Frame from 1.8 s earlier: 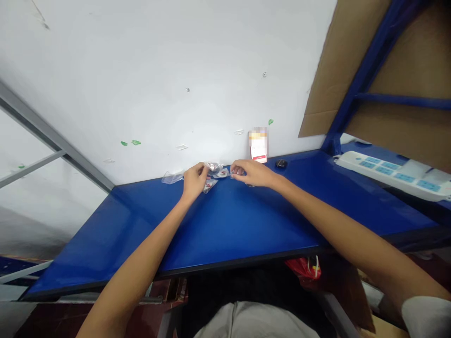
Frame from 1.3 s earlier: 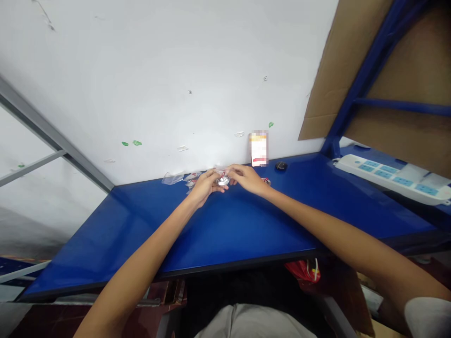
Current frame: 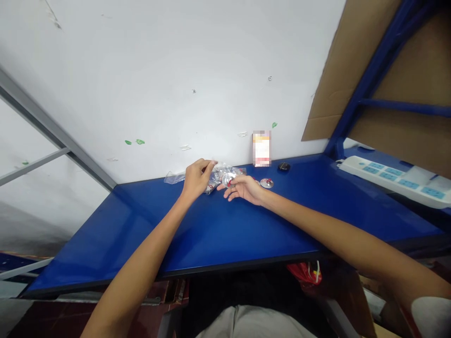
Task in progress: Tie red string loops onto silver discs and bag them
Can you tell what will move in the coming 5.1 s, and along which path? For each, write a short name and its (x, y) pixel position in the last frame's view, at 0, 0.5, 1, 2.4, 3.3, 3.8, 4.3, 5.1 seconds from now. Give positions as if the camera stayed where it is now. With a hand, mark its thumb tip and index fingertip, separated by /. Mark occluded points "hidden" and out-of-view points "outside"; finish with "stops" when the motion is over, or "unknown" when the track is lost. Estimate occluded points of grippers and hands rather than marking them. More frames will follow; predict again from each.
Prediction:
clear plastic bag: (223, 172) (184, 166) (172, 176) stops
round silver disc: (228, 177) (229, 172) (229, 171) (232, 179) (253, 194) (263, 190) (266, 189) (269, 188)
left hand: (215, 161)/(218, 167) (174, 158)/(178, 160) (167, 171)/(159, 171) (230, 181)/(234, 177) (248, 193)/(248, 195) (262, 190)/(262, 185) (262, 187)/(262, 186) (221, 175)/(222, 177)
right hand: (230, 183)/(225, 184) (230, 173)/(226, 175) (228, 172)/(226, 177) (229, 178)/(228, 183) (262, 183)/(255, 177) (261, 179)/(255, 177) (263, 180)/(253, 179) (255, 186)/(251, 182)

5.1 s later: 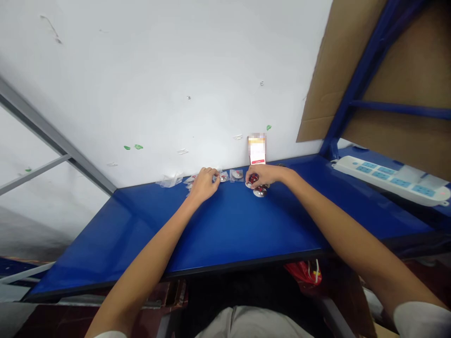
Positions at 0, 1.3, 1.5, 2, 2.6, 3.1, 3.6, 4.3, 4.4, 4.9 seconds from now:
clear plastic bag: hidden (207, 188) (208, 186) (222, 173) (225, 174) (230, 172) (232, 172) (237, 161) (242, 164) (251, 187)
left hand: (218, 177)/(219, 179) (211, 199)/(210, 185) (209, 193)/(213, 187) (219, 173)/(222, 175) (219, 172)/(221, 175) (222, 173)/(223, 174) (224, 176)/(232, 180) (228, 182)/(226, 180) stops
right hand: (251, 188)/(248, 184) (250, 189)/(247, 182) (239, 187)/(239, 186) (225, 178)/(224, 175) (227, 173)/(228, 176) (228, 168)/(231, 173) (231, 164)/(230, 167) (249, 147)/(247, 153) (248, 150)/(247, 155) (231, 176)/(232, 177)

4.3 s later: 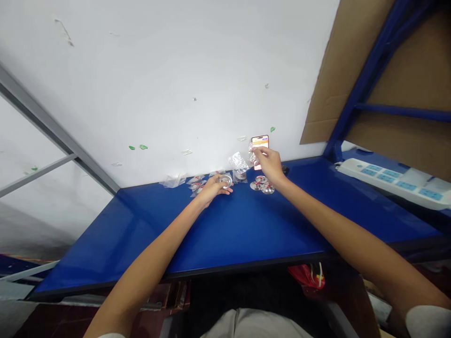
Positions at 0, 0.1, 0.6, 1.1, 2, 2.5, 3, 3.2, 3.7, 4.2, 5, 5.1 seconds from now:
clear plastic bag: (241, 161) (246, 165) (255, 188) (261, 178) (262, 177) (263, 177) (238, 183) (213, 168) (169, 177) stops
round silver disc: (225, 181) (227, 181) (228, 180) (227, 183) (235, 189) (253, 188) hidden hidden hidden hidden hidden hidden
clear plastic bag: hidden hidden hidden hidden hidden hidden hidden (199, 191) (199, 191) (199, 191) (222, 179) (226, 180)
left hand: (231, 183)/(229, 181) (232, 184)/(230, 181) (232, 181)/(231, 179) (232, 183)/(229, 181) (237, 195)/(241, 187) (258, 193)/(257, 184) (234, 182)/(232, 182) (206, 172)/(205, 172) (168, 171)/(164, 167) (189, 176)/(189, 178) (220, 175)/(218, 179) (221, 175)/(223, 182)
right hand: (253, 148)/(251, 154) (252, 151)/(251, 156) (235, 177)/(235, 178) (252, 171)/(251, 171) (252, 167)/(253, 170) (250, 166)/(250, 169) (237, 175)/(231, 164) (238, 169)/(235, 161) (241, 172)/(237, 167) (239, 174)/(233, 172) (225, 184)/(224, 179) (225, 184)/(226, 181)

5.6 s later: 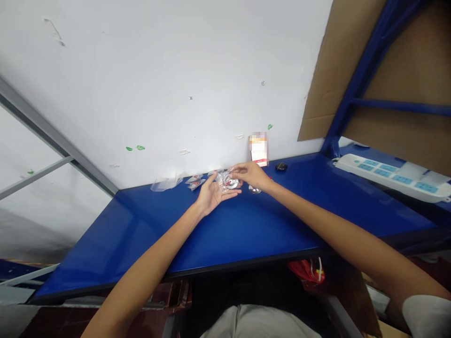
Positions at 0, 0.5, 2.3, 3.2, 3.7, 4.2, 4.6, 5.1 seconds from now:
clear plastic bag: (227, 178) (228, 177) (164, 181) stops
round silver disc: (232, 182) (235, 178) hidden (216, 182) (220, 184) (221, 187) (225, 183) (234, 182)
left hand: (217, 172)/(236, 178) (230, 181)/(236, 182) (160, 181)/(155, 185) (217, 178)/(221, 176) (218, 179)/(228, 179) (221, 182)/(227, 183) (219, 175)/(230, 176) (232, 186)/(231, 178)
right hand: (228, 177)/(228, 174) (232, 169)/(227, 170) (234, 166)/(233, 165) (224, 187)/(219, 181) (230, 177)/(228, 178) (259, 181)/(258, 180) (232, 190)/(226, 177) (230, 182)/(227, 178)

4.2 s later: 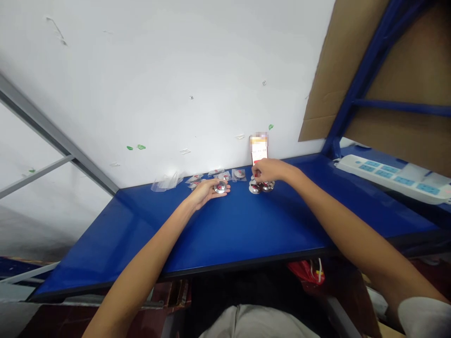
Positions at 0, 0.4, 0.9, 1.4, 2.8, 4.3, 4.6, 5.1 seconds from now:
round silver disc: (221, 187) (225, 182) (234, 182) (232, 186) hidden hidden hidden hidden
clear plastic bag: (223, 176) hidden hidden hidden (222, 177) hidden (169, 179) (169, 179)
left hand: (221, 182)/(227, 182) (219, 174)/(230, 176) (232, 186)/(231, 178) (234, 188)/(235, 188) (221, 173)/(222, 174) unknown
right hand: (259, 181)/(258, 180) (232, 190)/(227, 177) (230, 182)/(227, 178) (229, 181)/(226, 180) (240, 171)/(235, 171) (224, 187)/(223, 183) (224, 185)/(225, 181) (228, 174)/(226, 178)

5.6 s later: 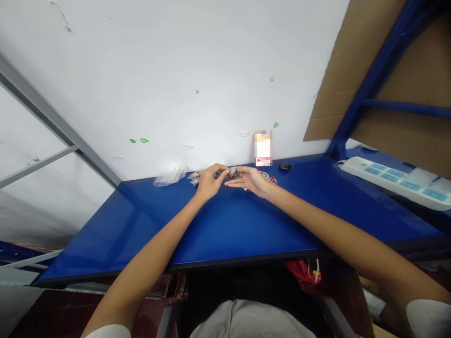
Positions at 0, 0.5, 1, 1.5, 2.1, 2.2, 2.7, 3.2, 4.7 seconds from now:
round silver disc: (231, 173) (225, 169) (228, 169) (230, 174) (223, 174) (225, 177) (233, 178) (231, 177) (243, 181)
left hand: (229, 171)/(230, 172) (226, 166)/(225, 171) (227, 168)/(229, 171) (235, 174)/(235, 174) (224, 173)/(222, 176) (227, 175)/(225, 178) (232, 175)/(234, 177) (233, 177)/(232, 179) (238, 181)/(242, 179)
right hand: (234, 170)/(232, 172) (233, 169)/(241, 173) (231, 172)/(229, 168) (236, 177)/(235, 176) (248, 169)/(247, 169) (247, 170)/(246, 171) (238, 178)/(237, 177) (237, 178)/(237, 178) (245, 171)/(240, 177)

